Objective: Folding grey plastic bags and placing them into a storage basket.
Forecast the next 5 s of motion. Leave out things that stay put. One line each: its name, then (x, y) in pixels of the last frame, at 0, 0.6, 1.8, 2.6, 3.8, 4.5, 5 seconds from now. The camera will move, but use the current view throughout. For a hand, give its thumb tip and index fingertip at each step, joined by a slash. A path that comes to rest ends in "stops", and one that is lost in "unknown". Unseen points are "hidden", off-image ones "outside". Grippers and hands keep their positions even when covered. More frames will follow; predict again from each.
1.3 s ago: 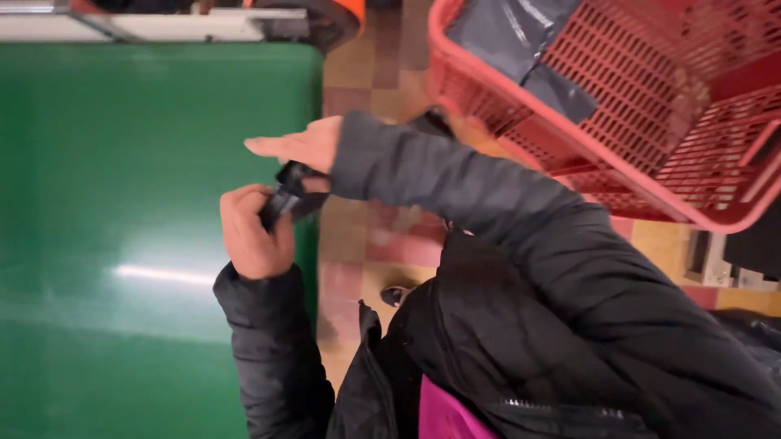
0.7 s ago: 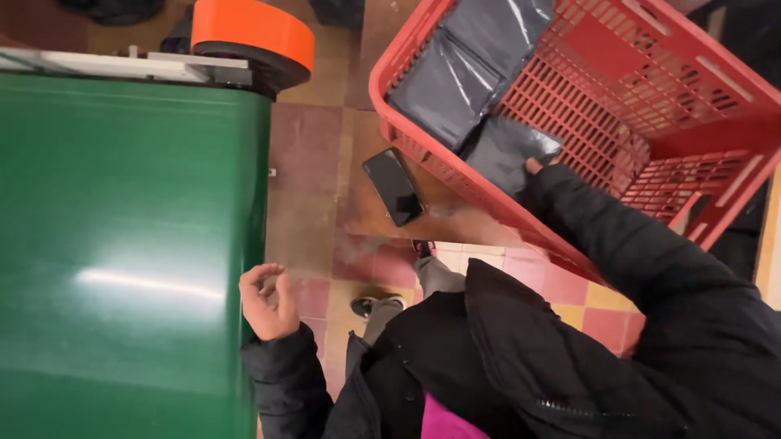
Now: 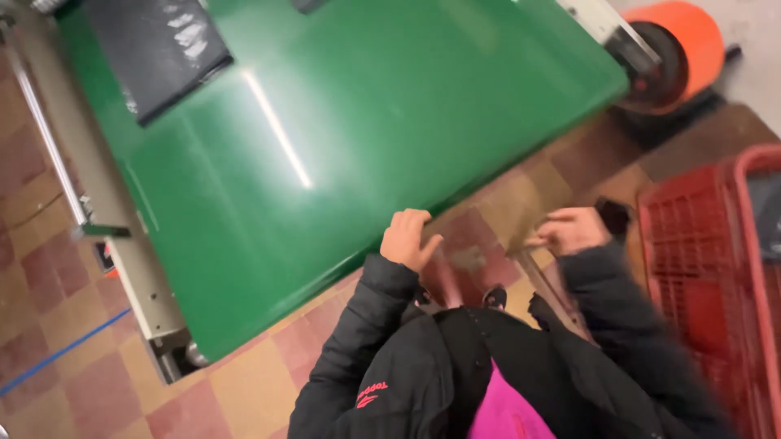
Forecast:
grey plastic bag: (309, 5) (309, 5) (426, 93) (431, 98) (424, 151) (448, 147) (501, 122)
grey plastic bag: (156, 49) (156, 49) (156, 49) (156, 49) (156, 49) (156, 49) (273, 227)
left hand: (438, 236)/(427, 216) (437, 237)/(429, 189) (354, 85)/(342, 82) (346, 123)/(375, 118) (403, 203)/(401, 200) (373, 173)/(357, 174) (275, 327)/(286, 326)
right hand: (563, 219)/(553, 228) (546, 192)/(531, 194) (436, 37)/outside (483, 100)/(474, 94) (424, 207)/(407, 186) (457, 169)/(463, 152) (397, 286)/(395, 283)

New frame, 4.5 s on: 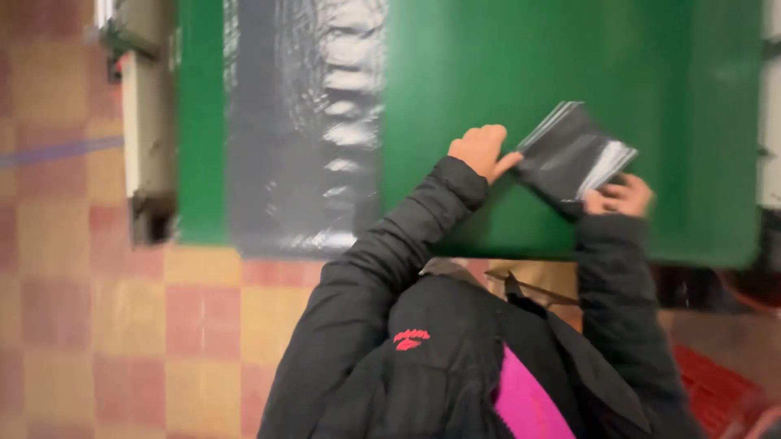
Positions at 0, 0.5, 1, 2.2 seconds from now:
grey plastic bag: (574, 156) (646, 164) stops
grey plastic bag: (305, 122) (390, 137) (390, 137) (418, 94)
left hand: (512, 152)/(492, 141) (302, 235)/(311, 239) (311, 250)/(308, 248) (399, 62)/(391, 49)
right hand: (585, 192)/(600, 177) (439, 260)/(436, 255) (464, 274)/(463, 256) (459, 36)/(465, 27)

